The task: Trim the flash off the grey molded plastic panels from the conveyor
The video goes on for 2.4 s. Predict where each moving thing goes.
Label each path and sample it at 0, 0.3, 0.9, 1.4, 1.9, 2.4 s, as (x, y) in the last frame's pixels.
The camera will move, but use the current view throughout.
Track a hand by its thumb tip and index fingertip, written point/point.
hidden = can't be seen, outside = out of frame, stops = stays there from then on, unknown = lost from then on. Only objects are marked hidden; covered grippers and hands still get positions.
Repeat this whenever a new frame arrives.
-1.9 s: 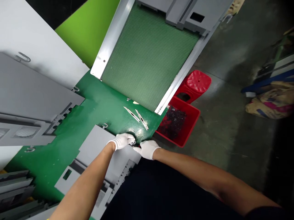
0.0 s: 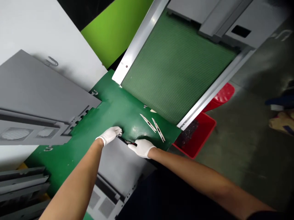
black and red side cutters: (130, 143) (124, 141) (123, 139) (123, 139) (122, 138) (125, 136)
left hand: (122, 130)/(120, 135) (122, 131)/(121, 134) (122, 131)/(120, 135) (123, 131)/(121, 135) (122, 131)/(120, 134) (118, 126)/(117, 129)
right hand: (130, 147)/(136, 148) (120, 143)/(128, 145) (119, 142)/(127, 145) (118, 141)/(128, 145) (117, 140)/(127, 143) (121, 136)/(130, 141)

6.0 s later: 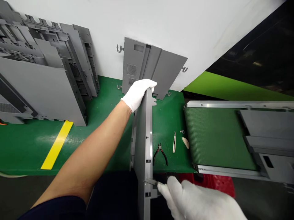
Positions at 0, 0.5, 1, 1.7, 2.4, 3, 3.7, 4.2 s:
grey molded plastic panel: (143, 153) (145, 152) (146, 151) (147, 148) (147, 143) stops
slim metal trimming knife: hidden hidden hidden (173, 113) (158, 93) (159, 95) (160, 97) (160, 101)
left hand: (156, 84)/(152, 90) (157, 84)/(152, 90) (159, 84)/(153, 90) (160, 82)/(153, 90) (160, 77)/(154, 89) stops

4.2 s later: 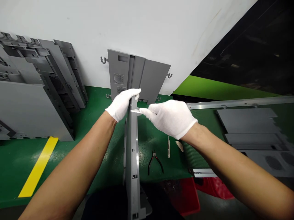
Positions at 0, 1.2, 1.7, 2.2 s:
grey molded plastic panel: (132, 159) (146, 153) (159, 161) (137, 169)
slim metal trimming knife: (142, 112) (185, 164) (239, 177) (150, 122)
left hand: (141, 89)/(135, 100) (142, 188)/(133, 166) (99, 104)/(113, 104) (111, 97)/(112, 96)
right hand: (140, 111)/(156, 117) (179, 159)/(180, 171) (228, 182)/(219, 203) (145, 126)/(148, 137)

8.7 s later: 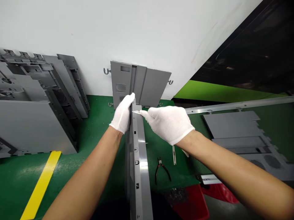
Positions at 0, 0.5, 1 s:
slim metal trimming knife: (142, 114) (144, 114) (163, 106)
right hand: (141, 113)/(156, 119) (142, 113)/(156, 120) (167, 104)/(166, 122)

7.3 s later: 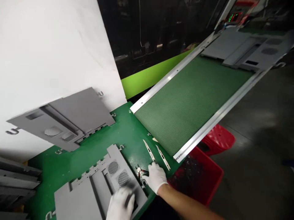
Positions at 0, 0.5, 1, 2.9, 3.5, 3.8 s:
grey molded plastic panel: (99, 191) (93, 196) (97, 204) (101, 199) stops
black and red side cutters: (144, 172) (148, 169) (159, 188) (151, 198) (150, 193) (150, 192)
left hand: (133, 195)/(134, 194) (150, 195)/(139, 190) (148, 199)/(144, 197) (148, 186)/(146, 185) (148, 184)/(147, 183) (147, 184)/(147, 183)
right hand: (144, 175)/(149, 170) (153, 177)/(155, 171) (165, 199)/(163, 198) (153, 204)/(156, 207) (154, 202)/(155, 201) (156, 205)/(156, 202)

